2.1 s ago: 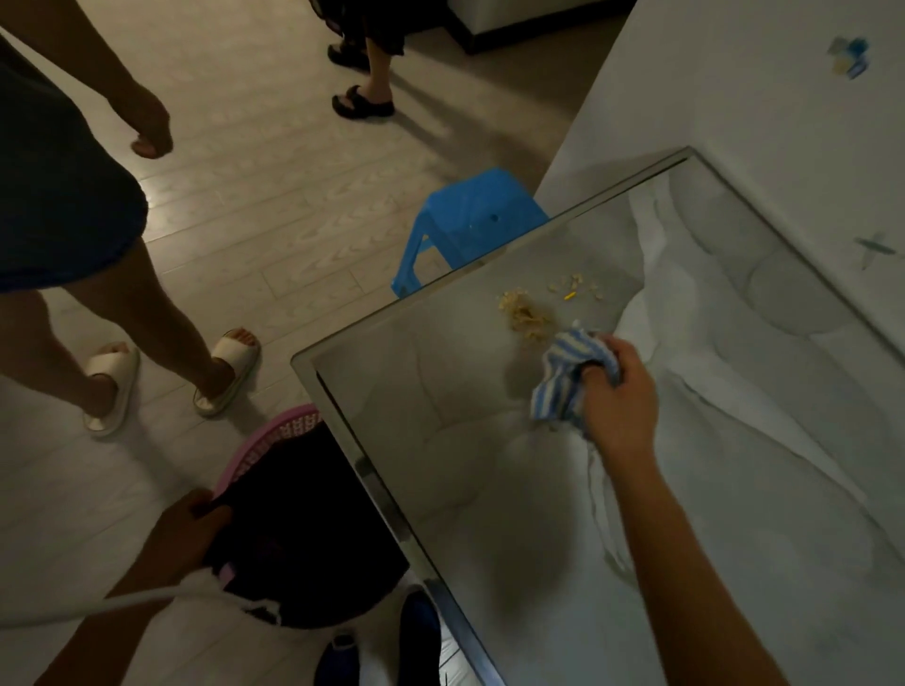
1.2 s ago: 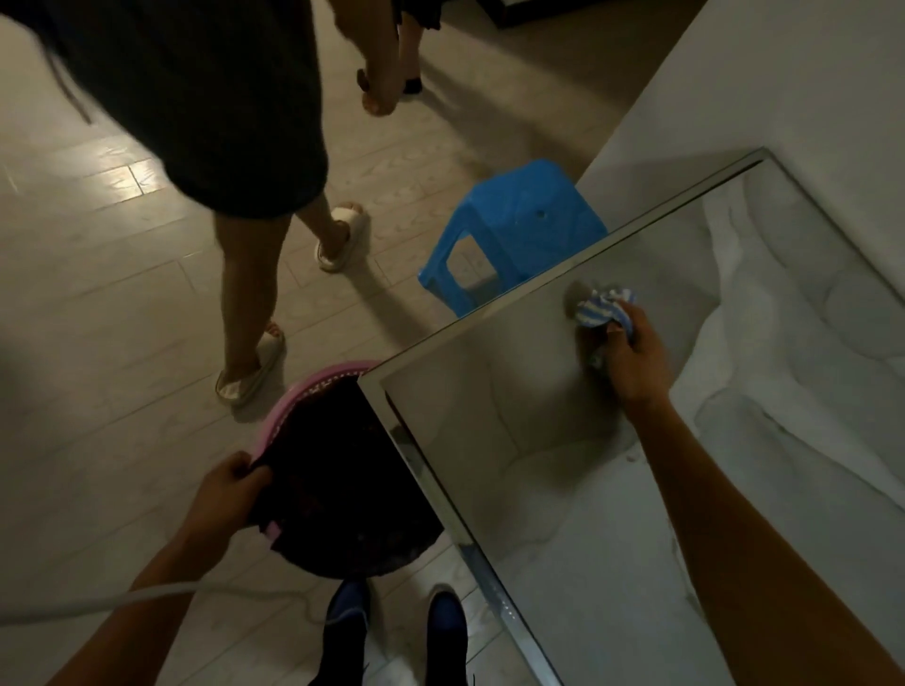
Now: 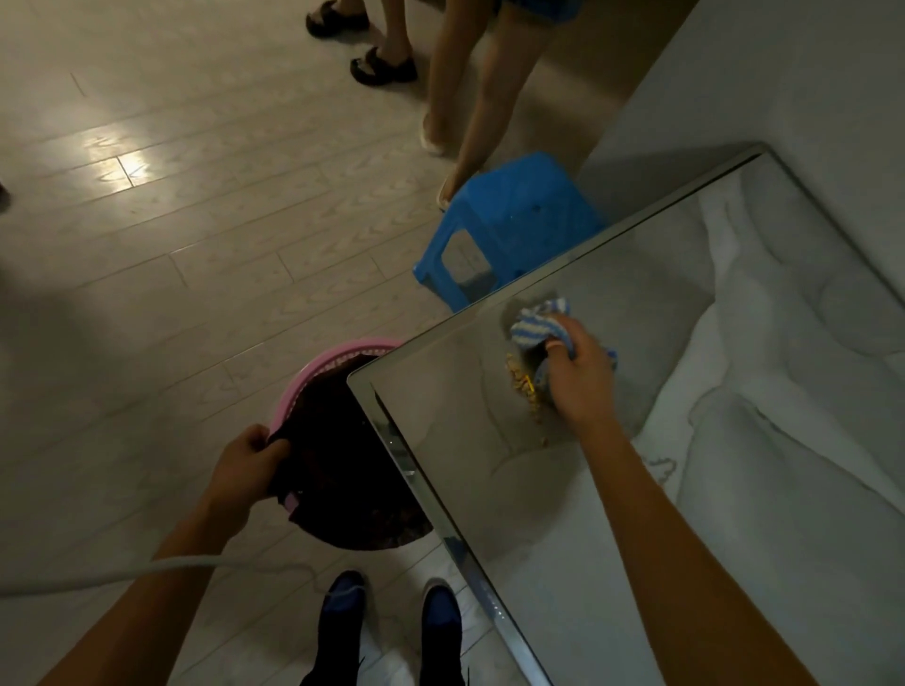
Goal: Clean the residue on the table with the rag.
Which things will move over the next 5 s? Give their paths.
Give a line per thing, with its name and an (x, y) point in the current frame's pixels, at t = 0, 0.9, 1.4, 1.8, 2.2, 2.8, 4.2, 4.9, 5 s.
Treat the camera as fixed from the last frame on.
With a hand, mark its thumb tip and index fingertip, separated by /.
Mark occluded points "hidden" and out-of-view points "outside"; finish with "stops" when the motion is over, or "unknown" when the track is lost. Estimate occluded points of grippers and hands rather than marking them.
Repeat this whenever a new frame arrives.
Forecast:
blue and white striped rag: (546, 331) (517, 389) (446, 412) (322, 474) (340, 472) (501, 352) (533, 392) (359, 509) (355, 513)
pink trash can with black liner: (359, 446) (362, 454) (363, 460) (355, 471) (346, 480) (340, 455) (357, 483) (365, 505) (364, 504)
pile of yellow food scraps: (526, 385) (480, 394) hidden hidden hidden hidden hidden hidden hidden
left hand: (288, 446)/(286, 448) (294, 453)/(289, 457) (294, 456)/(291, 459) (289, 468)/(280, 475) (271, 482)/(269, 485) (264, 463)/(260, 464) (283, 483)/(279, 488) (301, 496)/(296, 505) (298, 499)/(292, 509)
right hand: (552, 342)/(547, 320) (523, 411)/(520, 379) (449, 436)/(442, 399) (335, 500)/(331, 465) (357, 488)/(348, 452) (516, 362)/(506, 328) (549, 407)/(544, 371) (352, 539)/(349, 497) (352, 544)/(345, 502)

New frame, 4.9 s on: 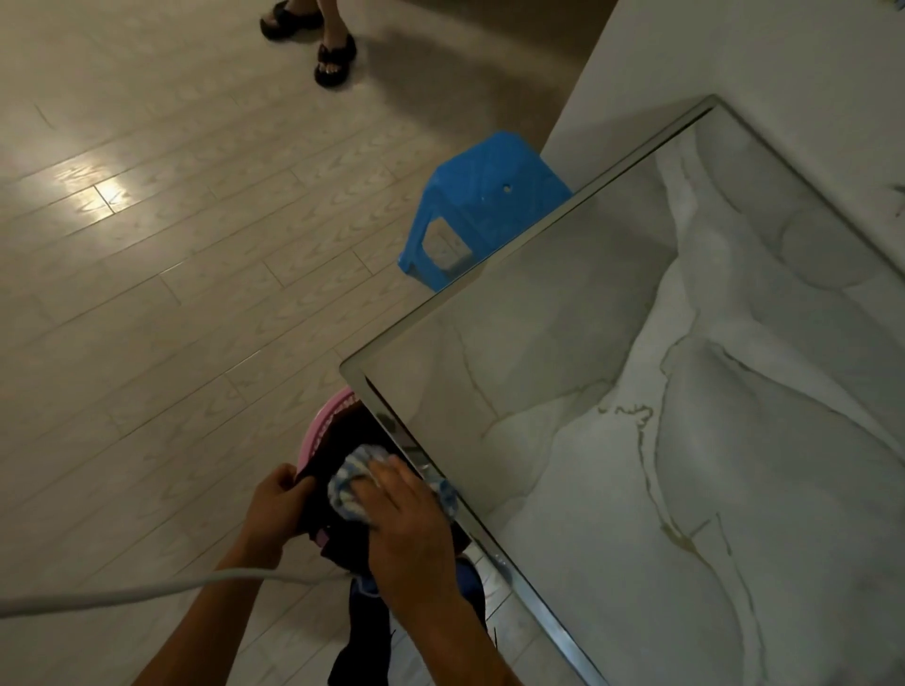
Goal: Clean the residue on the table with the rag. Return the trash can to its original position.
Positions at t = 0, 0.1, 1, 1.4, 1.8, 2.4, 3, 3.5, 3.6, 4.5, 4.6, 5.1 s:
blue and white striped rag: (362, 481) (360, 485) (514, 354) (498, 289) (358, 509) (379, 534) (594, 511) outside outside outside outside outside
pink trash can with black liner: (372, 482) (371, 482) (373, 476) (372, 473) (360, 478) (385, 518) (423, 578) (469, 674) outside outside outside outside
left hand: (312, 481)/(308, 489) (310, 484)/(304, 493) (311, 470)/(309, 475) (309, 469)/(306, 474) (303, 488)/(299, 496) (309, 522)/(300, 529) (338, 563)/(326, 567) (380, 657)/(374, 668) (384, 675)/outside outside outside outside
right hand: (358, 507)/(351, 472) (360, 512)/(350, 478) (533, 347)/(518, 317) (494, 311)/(488, 276) (372, 525)/(342, 502) (402, 539)/(375, 515) (603, 560)/(586, 511) outside outside outside outside outside

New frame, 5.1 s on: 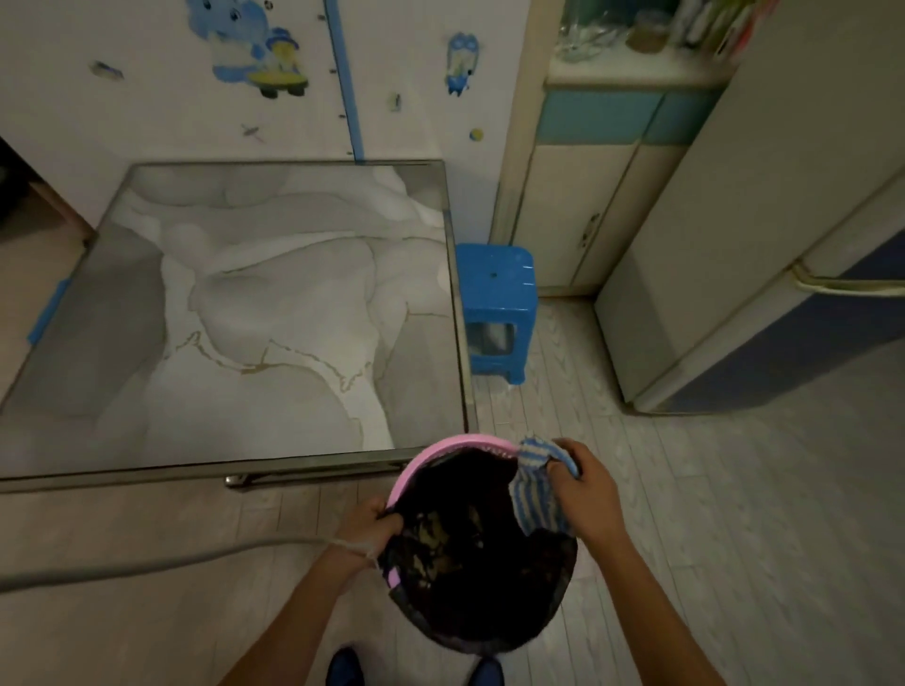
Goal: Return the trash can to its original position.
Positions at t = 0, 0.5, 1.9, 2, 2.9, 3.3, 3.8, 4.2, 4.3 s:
blue and white striped rag: (539, 484) (689, 411) (744, 188) (721, 183) (615, 265) (611, 273) (611, 256) (623, 195) (631, 175)
pink trash can with black liner: (479, 545) (600, 477) (667, 267) (657, 261) (583, 307) (577, 313) (582, 297) stops
left hand: (401, 529)/(400, 532) (529, 445)/(519, 448) (637, 234)/(623, 246) (627, 227)/(617, 236) (564, 295)/(564, 301) (557, 309)/(559, 308) (573, 283)/(568, 287) (604, 210)/(596, 221) (607, 185)/(608, 195)
right hand: (550, 464)/(545, 447) (706, 385)/(695, 371) (754, 181)/(746, 171) (731, 177)/(724, 168) (620, 265)/(619, 258) (615, 273)/(614, 267) (615, 256)/(613, 250) (630, 198)/(625, 190) (639, 180)/(634, 170)

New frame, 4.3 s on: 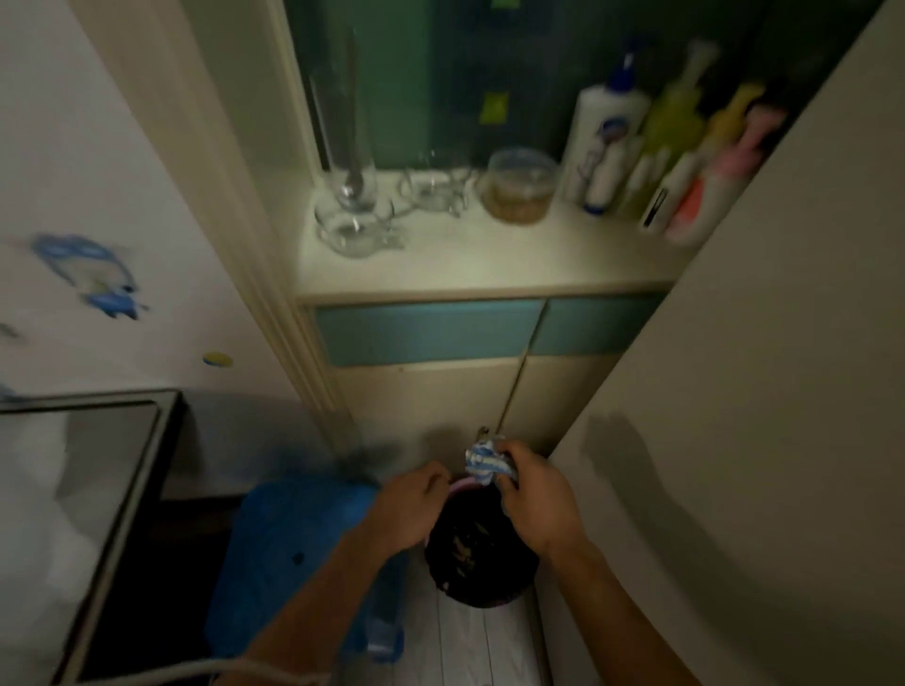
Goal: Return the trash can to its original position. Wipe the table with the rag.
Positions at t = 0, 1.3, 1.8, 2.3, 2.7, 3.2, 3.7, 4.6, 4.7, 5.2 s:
blue and white striped rag: (488, 461) outside outside outside (5, 469) (71, 455) (57, 430) outside outside outside
right hand: (501, 475)/(495, 447) outside outside outside (42, 439)/(27, 429) (15, 508)/(61, 459) (12, 473)/(36, 428) outside outside outside

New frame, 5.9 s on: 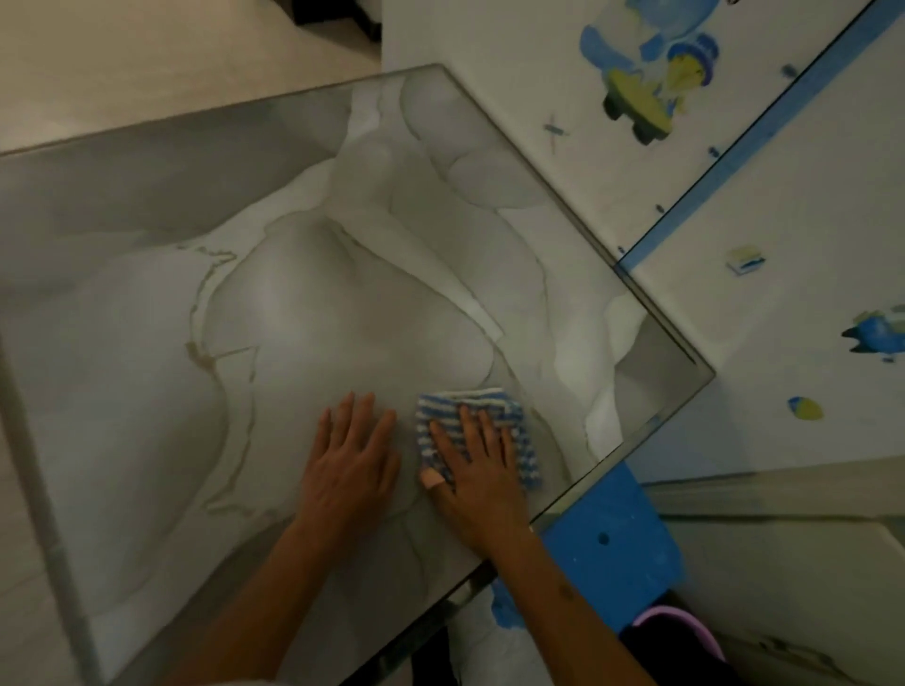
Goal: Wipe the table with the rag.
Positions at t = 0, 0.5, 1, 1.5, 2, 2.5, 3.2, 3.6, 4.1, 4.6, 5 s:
blue and white striped rag: (475, 437) (650, 344) (473, 413) (313, 366) (241, 651) (241, 489) (151, 395) (96, 255) (14, 194) (153, 155) (103, 262)
left hand: (390, 455)/(384, 420) (436, 397)/(426, 355) (416, 381)/(398, 350) (174, 528)/(130, 494) (110, 624)/(63, 595) (165, 558)/(124, 507) (35, 350)/(3, 333) (59, 316)/(31, 302) (53, 314)/(37, 303) (53, 313)/(35, 299) (48, 309)/(27, 295)
right hand: (427, 471)/(438, 420) (615, 341)/(629, 323) (442, 448)/(432, 410) (279, 377)/(294, 338) outside/(183, 626) (213, 511)/(229, 444) (105, 425)/(100, 370) (51, 269)/(45, 228) outside (119, 145)/(133, 113) (57, 275)/(54, 231)

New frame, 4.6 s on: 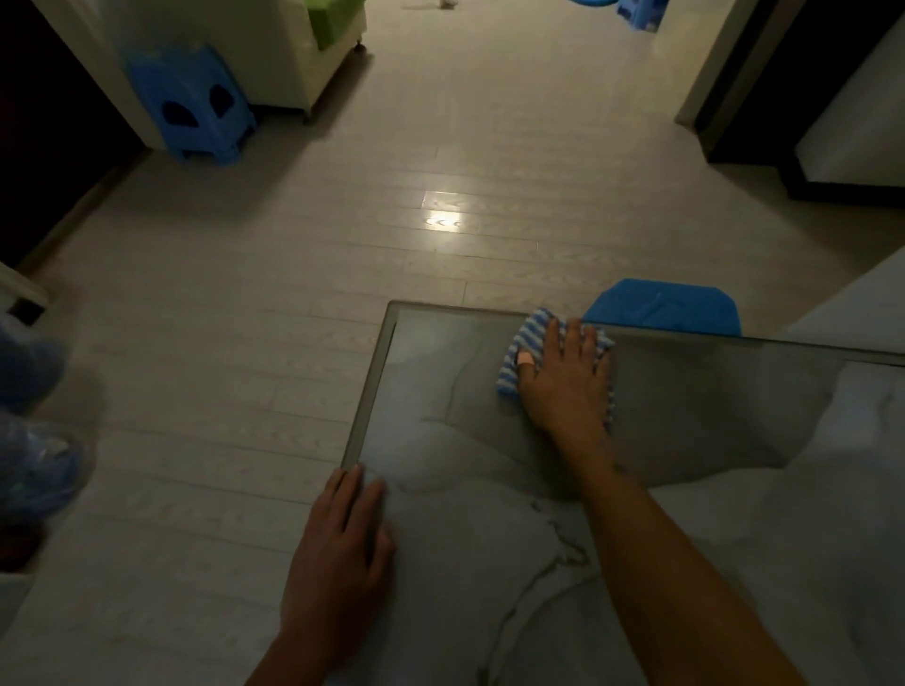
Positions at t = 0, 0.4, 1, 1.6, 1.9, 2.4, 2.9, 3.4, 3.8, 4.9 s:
blue and white striped rag: (554, 368) (451, 481) (727, 673) (730, 465) outside outside (766, 490) outside outside outside
left hand: (383, 529)/(379, 485) (383, 528)/(377, 480) (386, 542)/(378, 489) (670, 476)/(642, 436) (674, 469)/(648, 418) (679, 470)/(652, 417) (683, 468)/(659, 421) (769, 592)/(736, 524) (814, 627)/(767, 544) outside
right hand: (531, 351)/(561, 318) (409, 482)/(432, 425) (699, 673)/(746, 625) (704, 458)/(727, 411) (904, 431)/outside outside (726, 487)/(748, 434) outside outside outside

